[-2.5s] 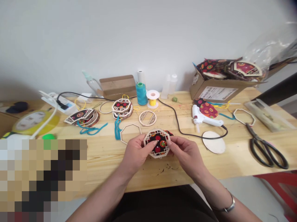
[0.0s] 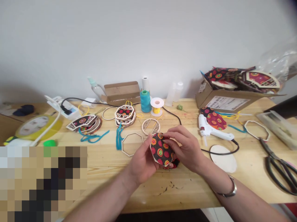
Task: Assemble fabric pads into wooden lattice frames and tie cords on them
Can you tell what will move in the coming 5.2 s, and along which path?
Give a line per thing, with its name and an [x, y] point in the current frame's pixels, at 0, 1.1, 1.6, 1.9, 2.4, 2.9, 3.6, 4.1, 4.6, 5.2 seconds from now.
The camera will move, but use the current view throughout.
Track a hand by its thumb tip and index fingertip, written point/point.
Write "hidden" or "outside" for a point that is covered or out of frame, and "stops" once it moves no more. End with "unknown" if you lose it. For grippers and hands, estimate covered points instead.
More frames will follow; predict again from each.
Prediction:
octagonal wooden lattice frame with patterned fabric: [162, 150] [160, 153] [182, 115] [177, 113] [192, 106] [185, 117] [188, 117] stops
round wooden lattice frame: [151, 126] [151, 126] [151, 126] [151, 126] [151, 126] [151, 126] [150, 126] [161, 136] [169, 149] [169, 153]
left hand: [153, 134]/[165, 138] [153, 133]/[169, 138] [147, 131]/[165, 138] [143, 130]/[157, 134] [143, 130]/[155, 135] [133, 128]/[141, 129] [129, 127]/[134, 128] [152, 133]/[154, 129] [162, 145]/[163, 138] [161, 145]/[164, 143]
right hand: [168, 138]/[162, 137] [166, 139]/[166, 140] [192, 115]/[191, 116] [188, 117]/[185, 120] [201, 110]/[199, 113] [192, 123]/[186, 121] [155, 133]/[152, 135] [171, 140]/[170, 141] [176, 140]/[173, 139] [176, 145]/[173, 146]

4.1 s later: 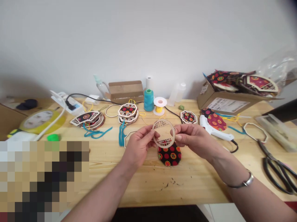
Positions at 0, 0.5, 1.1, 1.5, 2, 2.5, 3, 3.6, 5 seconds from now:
round wooden lattice frame: [164, 134] [171, 146] [171, 151] stops
left hand: [156, 130]/[157, 126] [165, 143]/[165, 136] [163, 143]/[166, 141] [164, 144]/[166, 141] [164, 145]/[164, 142] [173, 170]/[167, 138] [172, 167]/[167, 141] [172, 166]/[167, 143] [171, 165]/[167, 145]
right hand: [175, 137]/[173, 138] [178, 138]/[176, 137] [178, 143]/[174, 144] [181, 144]/[175, 145] [181, 143]/[177, 145] [178, 160]/[175, 144] [178, 162]/[174, 145] [176, 161]/[175, 146] [177, 158]/[176, 148]

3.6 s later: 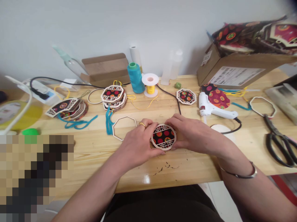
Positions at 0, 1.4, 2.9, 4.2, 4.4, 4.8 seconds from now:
right hand: [170, 145]/[168, 130] [170, 143]/[169, 132] [168, 145]/[160, 131] [168, 146]/[160, 125] stops

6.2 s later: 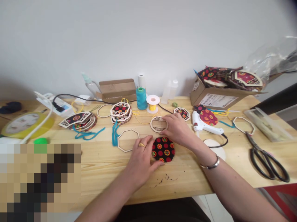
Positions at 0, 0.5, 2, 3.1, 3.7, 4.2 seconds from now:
left hand: [161, 159]/[156, 140] [167, 167]/[157, 151] [161, 163]/[161, 160] [176, 182]/[162, 171] [183, 191]/[164, 179] [183, 195]/[164, 183]
right hand: [161, 130]/[163, 122] [157, 146]/[165, 151] [159, 142]/[165, 146] [161, 134]/[168, 143] stops

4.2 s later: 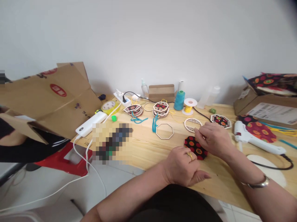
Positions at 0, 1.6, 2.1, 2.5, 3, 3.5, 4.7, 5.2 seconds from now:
right hand: [195, 130]/[203, 139] [191, 133]/[197, 141] [186, 135]/[192, 141] [191, 133]/[197, 140] [193, 133]/[199, 141] [192, 133]/[199, 141] [194, 131]/[201, 140] [205, 122]/[208, 130]

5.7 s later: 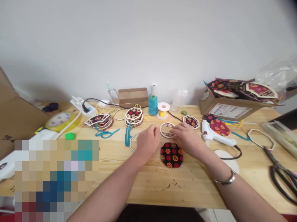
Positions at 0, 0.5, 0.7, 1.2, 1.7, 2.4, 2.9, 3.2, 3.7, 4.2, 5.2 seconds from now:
round wooden lattice frame: [168, 130] [171, 127] [172, 127] [170, 129] [179, 127] [172, 130] [166, 131] [168, 128] [169, 137] [172, 140] [176, 137]
thin octagonal wooden ring: [139, 142] [139, 142] [139, 142] [139, 142] [139, 142] [132, 138] stops
teal cord tassel: [128, 136] [128, 136] [128, 136] [128, 136] [128, 136] [122, 134] stops
left hand: [157, 128]/[158, 134] [152, 128]/[153, 125] [158, 130]/[162, 128] [150, 128]/[150, 125] [156, 134]/[151, 141] [152, 130]/[150, 133] [162, 126]/[165, 128] [163, 125]/[162, 123] [167, 127]/[168, 125] [170, 132]/[172, 134] [173, 133]/[174, 137]
right hand: [174, 136]/[171, 135] [177, 134]/[174, 134] [178, 133]/[175, 133] [179, 136]/[171, 135] [184, 132]/[178, 131] [174, 136]/[169, 137] [171, 140]/[166, 138] [180, 123]/[176, 124] [175, 129]/[174, 133] [175, 131]/[174, 129] [183, 123]/[183, 130]

